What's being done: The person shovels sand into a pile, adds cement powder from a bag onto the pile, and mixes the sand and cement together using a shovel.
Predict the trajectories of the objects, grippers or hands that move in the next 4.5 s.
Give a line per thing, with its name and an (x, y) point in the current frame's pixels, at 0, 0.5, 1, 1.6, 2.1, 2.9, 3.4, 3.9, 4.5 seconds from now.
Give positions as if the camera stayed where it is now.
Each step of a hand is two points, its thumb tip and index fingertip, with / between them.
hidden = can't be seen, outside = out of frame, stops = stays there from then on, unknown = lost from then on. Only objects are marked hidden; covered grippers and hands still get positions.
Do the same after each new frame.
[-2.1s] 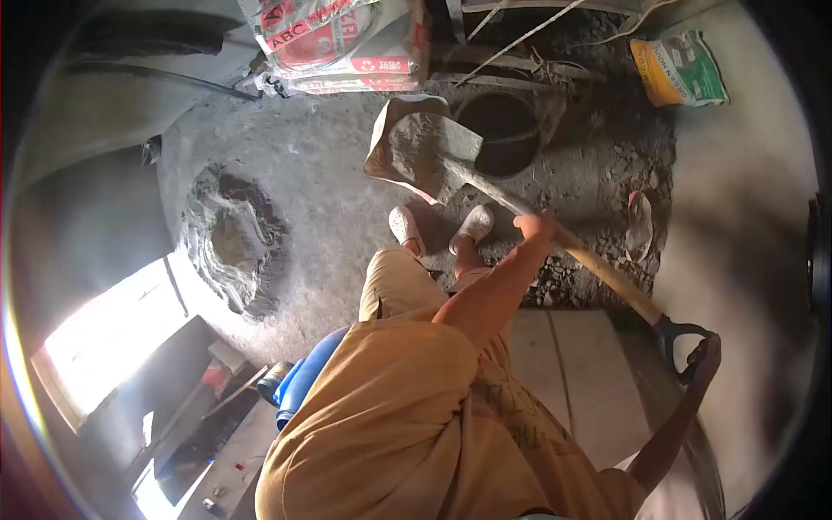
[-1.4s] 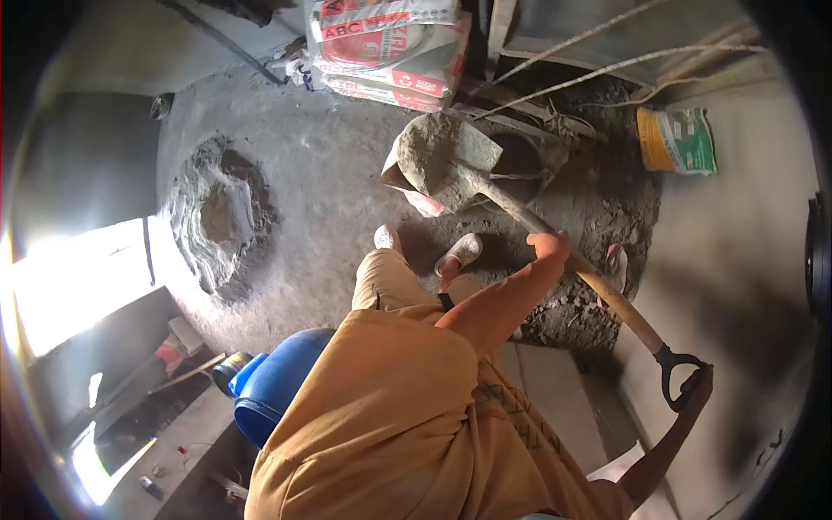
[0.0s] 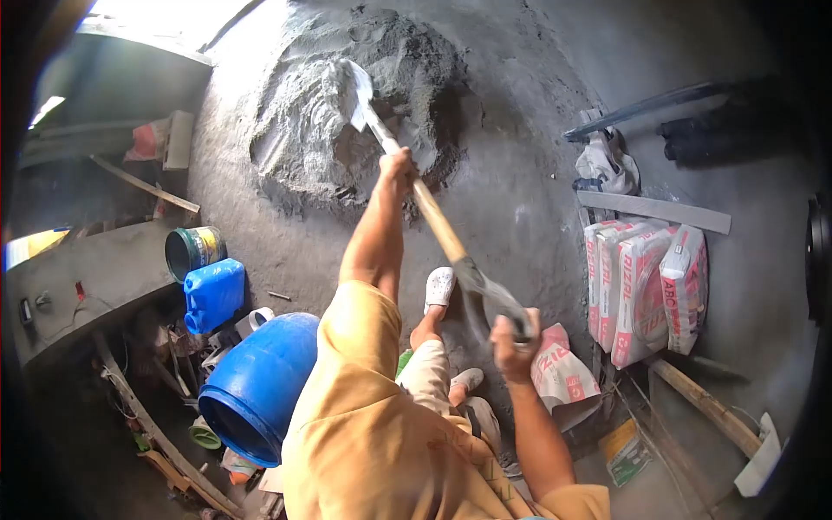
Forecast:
shovel with wooden shaft and black D-handle: (419, 191) (385, 175) (429, 193) (539, 346) outside (578, 481) (567, 464) (551, 471) (546, 494)
left hand: (409, 149)/(408, 156) (387, 146)/(386, 151) (398, 129)/(407, 142) (541, 265)/(533, 274) outside (573, 447)/(568, 448) (560, 432)/(555, 434) (550, 443)/(544, 441) (553, 478)/(546, 470)
right hand: (503, 320)/(511, 323) (435, 306)/(447, 298) (527, 370)/(535, 364) (563, 487)/(554, 492) outside outside outside outside outside

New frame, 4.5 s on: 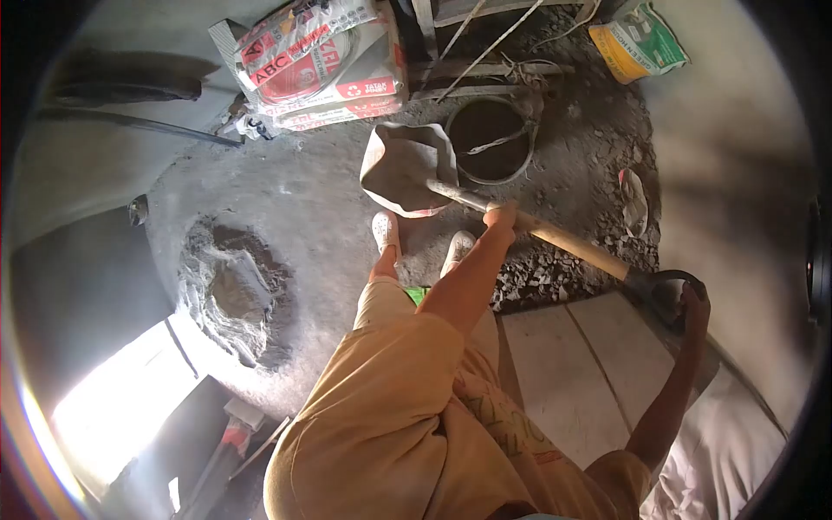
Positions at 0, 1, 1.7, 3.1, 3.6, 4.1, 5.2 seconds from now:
shovel with wooden shaft and black D-handle: (528, 224) (568, 240) (243, 280) (151, 280) (171, 253) (177, 298) (149, 305)
left hand: (514, 200)/(502, 208) (557, 210)/(532, 224) (245, 267)/(249, 273) (158, 277)/(161, 275) (175, 253)/(177, 252) (186, 295)/(190, 295) (167, 300)/(170, 296)
right hand: (688, 283)/(686, 290) (744, 331)/(740, 343) (259, 263)/(265, 277) (117, 233)/(117, 230) (132, 204)/(132, 204) (153, 267)/(152, 266) (110, 280)/(107, 281)

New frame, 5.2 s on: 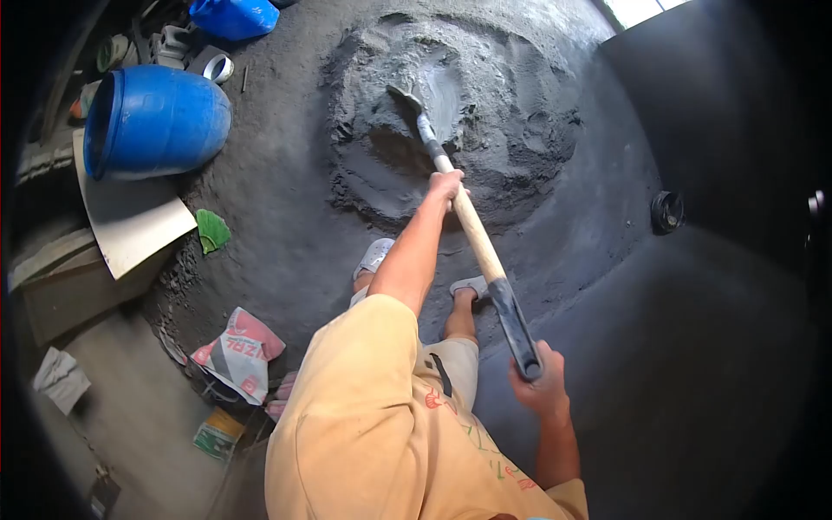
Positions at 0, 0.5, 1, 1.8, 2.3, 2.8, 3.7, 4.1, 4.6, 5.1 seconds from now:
shovel with wooden shaft and black D-handle: (460, 201) (510, 209) (572, 167) (640, 134) (662, 138) (656, 123) (657, 66) (657, 53) (648, 55) (660, 89)
left hand: (461, 174)/(458, 180) (479, 176)/(466, 177) (530, 145)/(523, 155) (592, 123)/(592, 129) (622, 125)/(619, 129) (617, 111)/(615, 114) (608, 67)/(609, 71) (618, 51)/(618, 55) (619, 48)/(619, 52) (636, 83)/(631, 88)
right hand: (511, 364)/(528, 363) (601, 335)/(608, 324) (692, 241)/(691, 232) (730, 160)/(729, 158) (747, 163)/(745, 154) (742, 151)/(737, 146) (724, 87)/(722, 80) (723, 79)/(724, 76) (725, 86)/(727, 88) (736, 108)/(744, 117)

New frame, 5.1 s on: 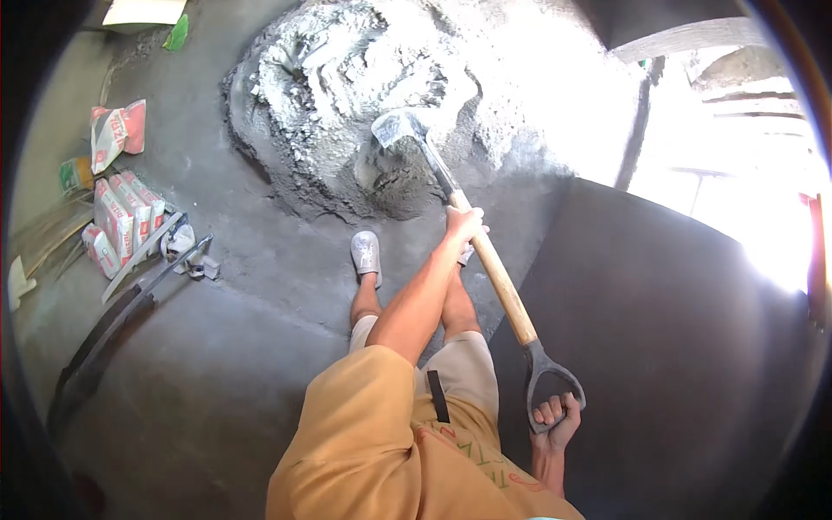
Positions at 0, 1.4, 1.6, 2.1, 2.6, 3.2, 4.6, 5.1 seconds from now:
shovel with wooden shaft and black D-handle: (481, 242) (429, 254) (455, 258) (520, 231) (403, 102) (567, 19) hidden outside
left hand: (479, 211)/(470, 211) (426, 216)/(426, 220) (450, 221)/(451, 227) (514, 195)/(515, 201) (400, 87)/(403, 94) (522, 26)/(522, 38) outside outside
right hand: (572, 392)/(564, 414) (568, 392)/(564, 401) (597, 398)/(597, 406) (654, 403)/(652, 404) (591, 234)/(610, 242) (717, 73)/(713, 71) unknown

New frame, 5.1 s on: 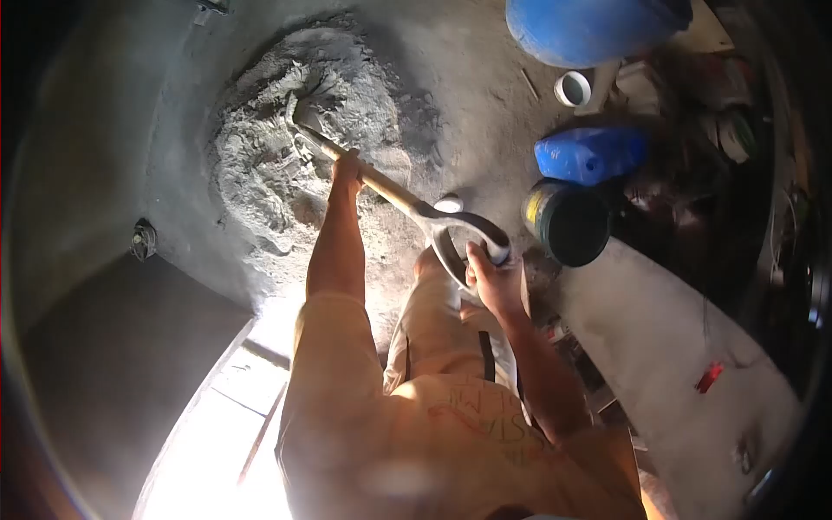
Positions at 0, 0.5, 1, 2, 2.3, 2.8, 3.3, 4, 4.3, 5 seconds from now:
shovel with wooden shaft and black D-handle: (369, 177) (444, 175) (464, 247) (466, 319) (463, 336) (472, 330) (445, 297) (484, 336) (455, 341) (372, 279)
left hand: (358, 150)/(357, 156) (439, 160)/(438, 162) (452, 226)/(446, 230) (438, 280)/(442, 285) (458, 312)/(457, 316) (469, 305)/(468, 309) (439, 268)/(438, 271) (484, 314)/(483, 317) (455, 323)/(455, 324) (361, 254)/(337, 259)
right hand: (469, 248)/(477, 255) (580, 274)/(580, 290) (596, 332)/(589, 344) (581, 396)/(581, 390) (552, 421)/(552, 417) (526, 408)/(523, 406) (519, 396)/(526, 393) (533, 428)/(535, 424) (493, 397)/(495, 394) (467, 352)/(462, 350)

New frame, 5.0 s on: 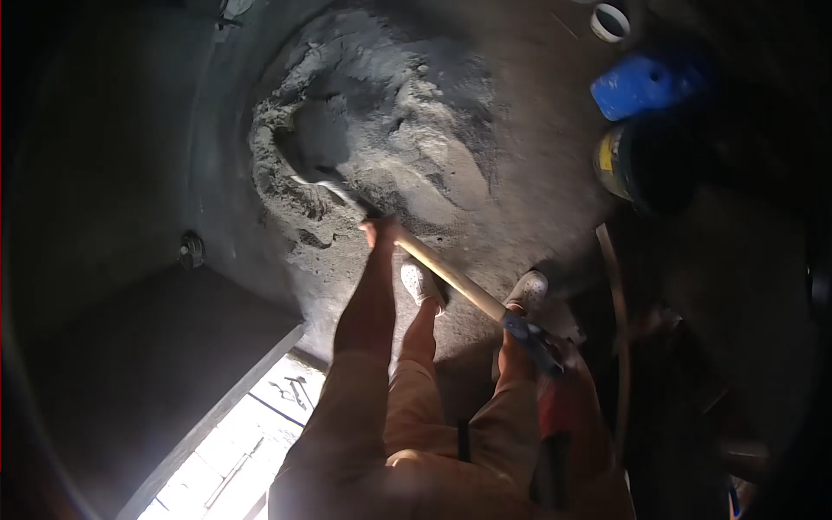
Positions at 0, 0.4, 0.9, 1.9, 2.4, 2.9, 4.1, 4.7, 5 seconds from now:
shovel with wooden shaft and black D-handle: (410, 243) (500, 268) (590, 248) (440, 153) (608, 215) (498, 115) (604, 294) (505, 214) (440, 140)
left hand: (395, 215)/(367, 226) (475, 221)/(473, 231) (597, 223)/(592, 227) (396, 115)/(401, 130) (609, 192)/(605, 195) (493, 99)/(491, 101) (607, 272)/(604, 276) (499, 188)/(500, 190) (434, 113)/(433, 121)
right hand: (548, 340)/(542, 338) (630, 373)/(630, 368) (647, 395)/(644, 396) (592, 328)/(602, 326) (659, 363)/(651, 371) (604, 221)/(602, 229) (658, 434)/(655, 428) (616, 348)/(609, 355) (620, 301)/(613, 305)

